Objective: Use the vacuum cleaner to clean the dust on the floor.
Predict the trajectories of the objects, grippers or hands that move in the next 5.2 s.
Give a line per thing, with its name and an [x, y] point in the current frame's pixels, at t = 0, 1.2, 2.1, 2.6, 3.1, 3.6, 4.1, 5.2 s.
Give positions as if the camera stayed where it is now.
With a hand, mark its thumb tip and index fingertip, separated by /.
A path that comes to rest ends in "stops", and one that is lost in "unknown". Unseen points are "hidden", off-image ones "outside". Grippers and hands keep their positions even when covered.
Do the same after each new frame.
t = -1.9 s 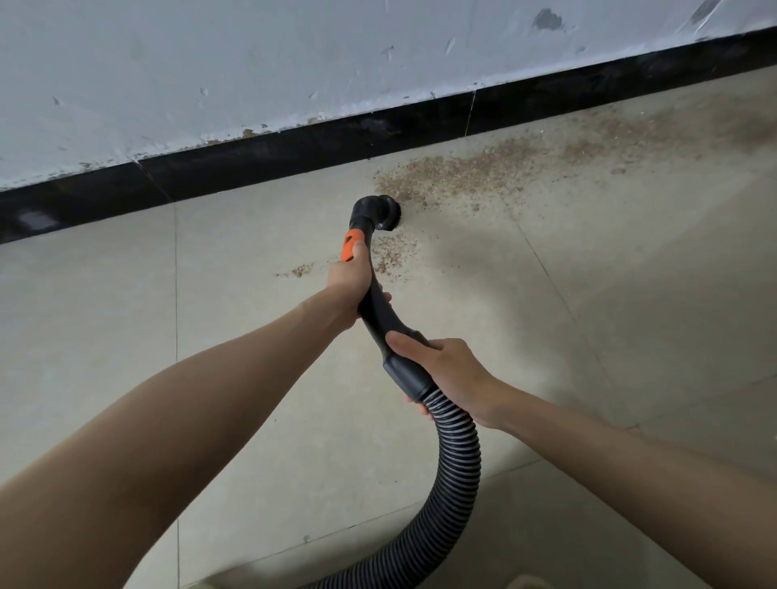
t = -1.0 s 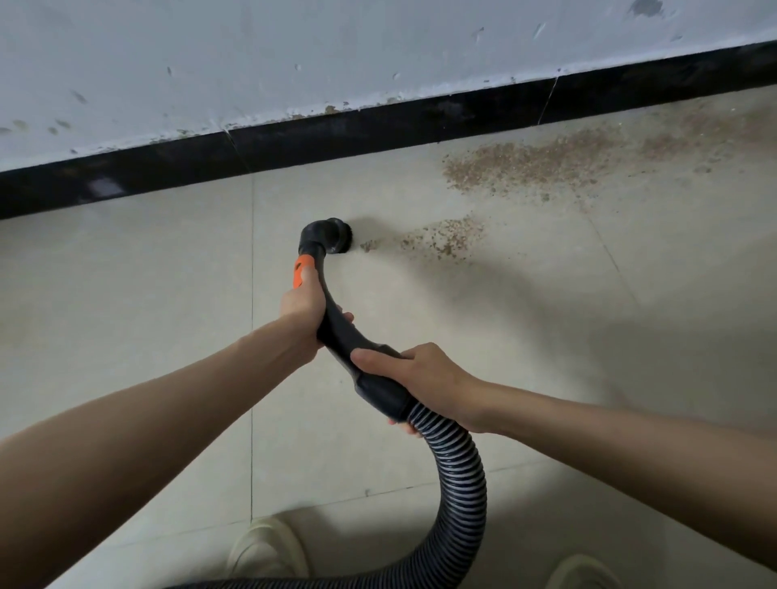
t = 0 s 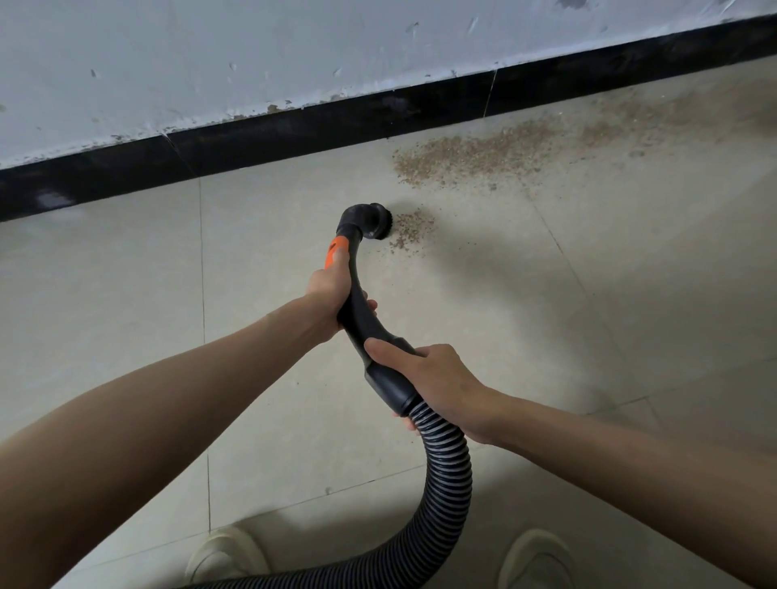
black vacuum hose with orange-collared handle and brush nozzle: [359, 321] [338, 318] [394, 326] [435, 296] [400, 296] [345, 344] [332, 372] [403, 336]
left hand: [347, 236]/[350, 277] [317, 241]/[323, 277] [378, 246]/[381, 282] [427, 219]/[422, 253] [400, 218]/[390, 253] [339, 274]/[343, 313] [318, 302]/[325, 334] [397, 268]/[397, 304]
right hand: [361, 343]/[388, 383] [344, 341]/[373, 377] [403, 352]/[428, 394] [448, 316]/[465, 360] [407, 323]/[422, 359] [335, 362]/[364, 396] [324, 396]/[353, 435] [388, 348]/[420, 389]

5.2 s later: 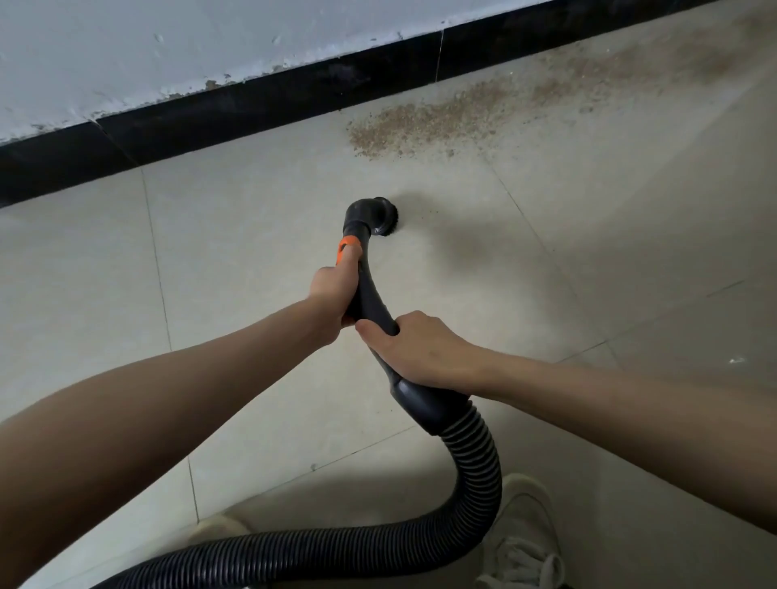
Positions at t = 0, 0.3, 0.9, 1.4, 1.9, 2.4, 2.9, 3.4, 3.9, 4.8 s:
black vacuum hose with orange-collared handle and brush nozzle: [370, 307] [397, 289] [410, 285] [397, 333] [368, 357] [393, 331] [371, 266] [297, 78] hidden hidden
left hand: [358, 240]/[363, 277] [393, 226]/[393, 262] [410, 218]/[405, 255] [387, 261]/[389, 294] [345, 291]/[350, 317] [394, 264]/[395, 297] [359, 198]/[362, 230] outside/[308, 34] unknown
right hand: [355, 319]/[390, 356] [383, 300]/[408, 340] [397, 294]/[417, 339] [383, 346]/[410, 395] [360, 372]/[397, 421] [374, 346]/[396, 395] [375, 284]/[386, 330] [279, 103]/[289, 146] unknown

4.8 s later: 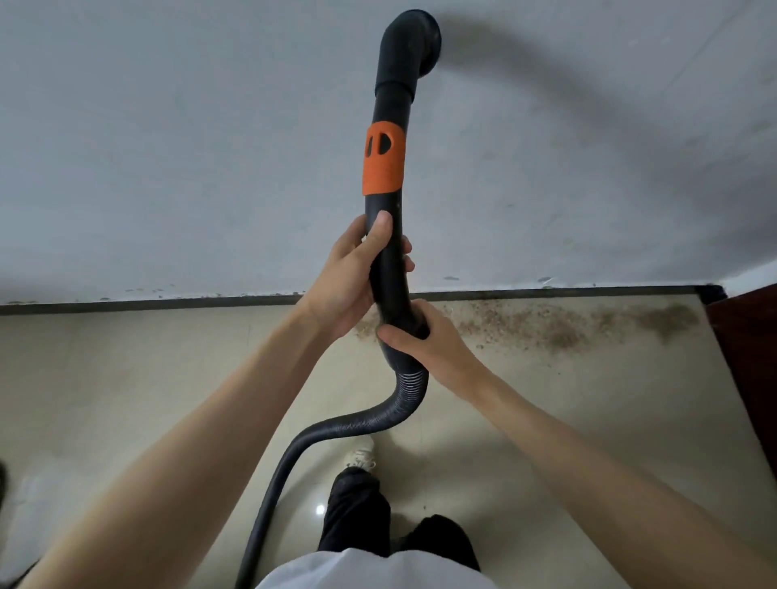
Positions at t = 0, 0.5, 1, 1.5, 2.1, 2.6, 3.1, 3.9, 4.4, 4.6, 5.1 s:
black vacuum hose with orange-collared handle and brush nozzle: [390, 279] [456, 321] [436, 348] [369, 376] [367, 369] [359, 374] [374, 372] [424, 370] [451, 371] [462, 372] [451, 373]
left hand: [389, 217]/[401, 230] [455, 240]/[441, 259] [432, 282]/[426, 295] [354, 340]/[358, 351] [359, 353]/[357, 356] [351, 356]/[353, 362] [359, 353]/[365, 357] [409, 351]/[416, 356] [438, 351]/[444, 356] [451, 351]/[456, 359] [438, 352]/[445, 359]
right hand: [371, 334]/[389, 326] [441, 389]/[463, 350] [446, 409]/[453, 398] [388, 397]/[396, 388] [385, 386]/[396, 369] [369, 389]/[384, 381] [384, 389]/[399, 385] [436, 391]/[447, 385] [462, 387]/[476, 385] [472, 389]/[487, 388] [460, 391]/[476, 390]

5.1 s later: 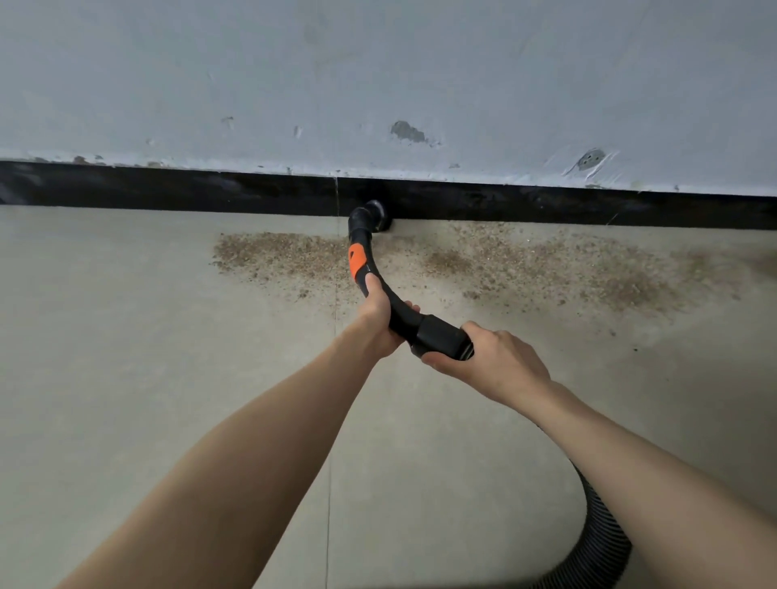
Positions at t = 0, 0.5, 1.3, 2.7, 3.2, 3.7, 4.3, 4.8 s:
black vacuum hose with orange-collared handle and brush nozzle: [403, 318] [202, 311] [153, 330] [284, 311] [327, 304] [377, 301] [426, 299] [391, 302]
left hand: [374, 267]/[396, 299] [169, 256]/[215, 291] [140, 271]/[167, 305] [271, 258]/[285, 291] [310, 248]/[313, 274] [363, 250]/[364, 275] [412, 249]/[413, 276] [381, 251]/[383, 277]
right hand: [423, 353]/[465, 355] [209, 346]/[273, 336] [141, 373]/[212, 376] [283, 346]/[328, 366] [333, 335]/[367, 362] [389, 332]/[412, 361] [440, 333]/[462, 360] [399, 338]/[426, 357]

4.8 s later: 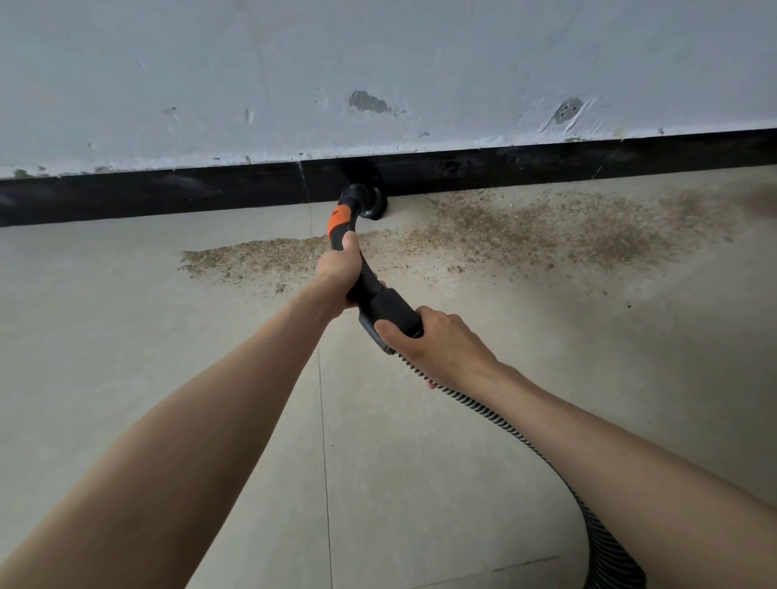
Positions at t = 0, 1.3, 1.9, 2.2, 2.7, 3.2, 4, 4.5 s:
black vacuum hose with orange-collared handle and brush nozzle: [367, 288] [116, 390] [130, 379] [134, 351] [125, 349] [172, 349] [247, 320] [296, 314]
left hand: [351, 235]/[358, 262] [88, 333]/[115, 353] [110, 320]/[130, 347] [116, 294]/[144, 325] [106, 291]/[146, 330] [151, 288]/[183, 323] [228, 268]/[247, 299] [279, 259]/[294, 293]
right hand: [375, 325]/[408, 342] [109, 441]/[186, 431] [125, 430]/[193, 427] [125, 395]/[197, 406] [106, 389]/[197, 392] [165, 383]/[240, 389] [245, 354]/[305, 375] [298, 346]/[343, 378]

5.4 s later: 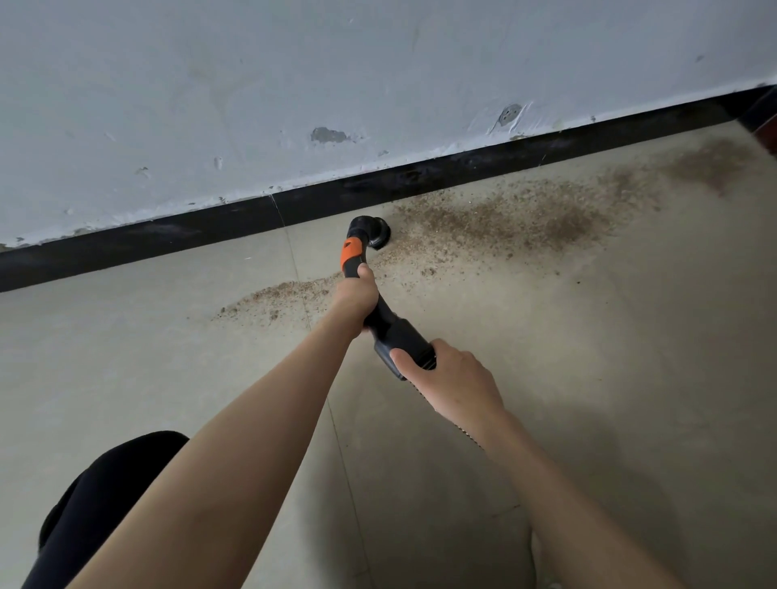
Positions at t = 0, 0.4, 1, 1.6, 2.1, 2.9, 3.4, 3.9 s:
black vacuum hose with orange-collared handle and brush nozzle: [380, 317] [361, 327] [227, 405] [201, 449] [248, 430] [297, 406] [308, 408] [349, 390]
left hand: [361, 265]/[370, 295] [342, 274]/[354, 303] [193, 351]/[217, 372] [165, 397]/[189, 418] [211, 378]/[236, 398] [267, 347]/[281, 372] [279, 348]/[293, 371] [326, 327]/[333, 352]
right hand: [396, 352]/[422, 370] [373, 362]/[403, 381] [234, 445]/[281, 444] [214, 493]/[266, 480] [261, 475]/[305, 467] [307, 449]/[348, 452] [315, 454]/[353, 452] [356, 431]/[387, 439]

